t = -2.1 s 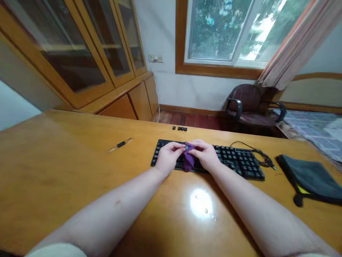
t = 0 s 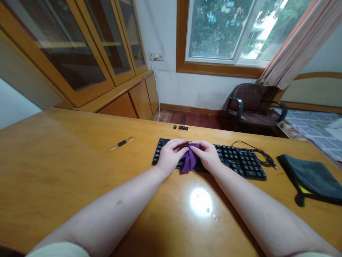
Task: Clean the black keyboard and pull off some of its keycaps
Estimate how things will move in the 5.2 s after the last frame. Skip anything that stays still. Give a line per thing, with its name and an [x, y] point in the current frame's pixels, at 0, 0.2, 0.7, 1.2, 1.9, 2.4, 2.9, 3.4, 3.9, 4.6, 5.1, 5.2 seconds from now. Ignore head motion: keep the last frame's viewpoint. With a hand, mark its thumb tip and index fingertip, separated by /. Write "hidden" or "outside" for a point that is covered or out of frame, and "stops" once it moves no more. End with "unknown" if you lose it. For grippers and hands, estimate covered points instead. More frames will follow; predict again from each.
purple cleaning cloth: [189, 158] [189, 159] [197, 151] [196, 152] [195, 152] [195, 152] [196, 152] [196, 151] [194, 153] stops
black keycap: [187, 144] [188, 144] [181, 134] [180, 141] hidden hidden hidden hidden hidden hidden hidden hidden
black keycap: [186, 128] [186, 128] [186, 128] [186, 128] [186, 128] [186, 128] [187, 134] [187, 140] [192, 142] stops
left hand: [187, 148]/[187, 142] [187, 148]/[187, 143] [180, 137]/[186, 133] [179, 142]/[183, 140] [178, 143]/[184, 142] [182, 139]/[183, 140] [188, 130]/[189, 128] [186, 141]/[188, 135] [189, 144]/[191, 141] [188, 143]/[186, 142] [191, 146]/[192, 144] [190, 145]/[190, 143]
right hand: [191, 148]/[190, 145] [191, 148]/[189, 146] [202, 140]/[200, 137] [201, 140]/[199, 139] [200, 140]/[198, 139] [200, 141]/[198, 139] [200, 141]/[197, 139] [200, 139]/[197, 133] [197, 142]/[192, 139] [195, 143]/[191, 139] [196, 141]/[192, 139] [197, 141]/[192, 139]

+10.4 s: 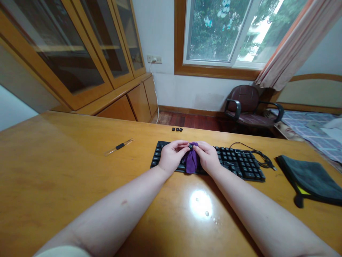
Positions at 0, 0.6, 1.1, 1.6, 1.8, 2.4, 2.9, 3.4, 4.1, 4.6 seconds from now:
black keycap: [191, 146] hidden hidden hidden hidden [190, 145] [189, 144] [175, 141] [175, 143] hidden
left hand: [190, 149]/[188, 144] [188, 150]/[188, 144] [190, 152]/[192, 146] [189, 152]/[190, 144] [188, 151]/[188, 142] [187, 149]/[189, 144] [187, 147]/[186, 143] [174, 142]/[176, 141] [175, 144]/[177, 144] [174, 147]/[178, 148]
right hand: [193, 147]/[188, 146] [191, 148]/[188, 144] [191, 147]/[189, 148] [192, 148]/[184, 145] [190, 148]/[186, 143] [194, 144]/[193, 139] stops

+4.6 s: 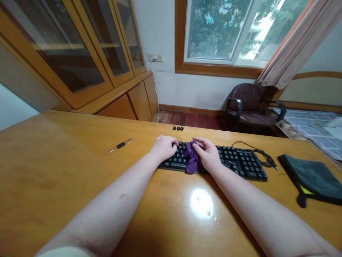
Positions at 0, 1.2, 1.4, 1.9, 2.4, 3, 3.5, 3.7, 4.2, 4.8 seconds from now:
black keycap: [182, 128] [182, 128] [182, 128] [182, 128] [182, 128] [182, 128] [182, 128] [184, 128] [192, 127] [186, 148]
left hand: [176, 146]/[179, 147] [176, 141]/[178, 139] [177, 142]/[179, 140] [177, 143]/[178, 142] [176, 144]/[179, 144] [176, 142]/[178, 140] [181, 130]/[185, 126] [183, 129]/[186, 129] [191, 130]/[193, 127] [186, 153]/[185, 143]

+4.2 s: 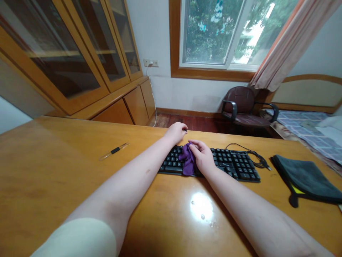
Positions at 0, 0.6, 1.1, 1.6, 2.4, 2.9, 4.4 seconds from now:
purple cleaning cloth: [188, 158] [188, 162] [181, 165] [180, 168] [181, 167] [181, 164] [181, 167]
black keycap: [185, 131] [179, 152] [177, 150] [179, 154] [179, 152] [179, 152] [180, 154]
left hand: [186, 133]/[187, 130] [179, 157]/[179, 147] [178, 154]/[177, 149] [179, 155]/[180, 150] [179, 155]/[180, 150] [178, 155]/[179, 146] [178, 155]/[179, 152]
right hand: [189, 146]/[188, 142] [185, 149]/[185, 147] [182, 157]/[182, 150] [181, 158]/[181, 151] [183, 153]/[183, 152] [184, 152]/[184, 149] [182, 156]/[181, 153]

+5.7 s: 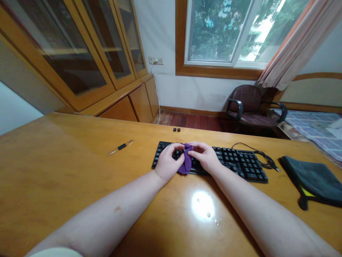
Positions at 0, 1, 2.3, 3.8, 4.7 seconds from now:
black keycap: [184, 149] hidden [168, 138] [172, 143] [171, 144]
left hand: [183, 154]/[183, 148] [185, 158]/[190, 151] [166, 140]/[169, 136] [172, 144]/[174, 141] [170, 144]/[174, 144]

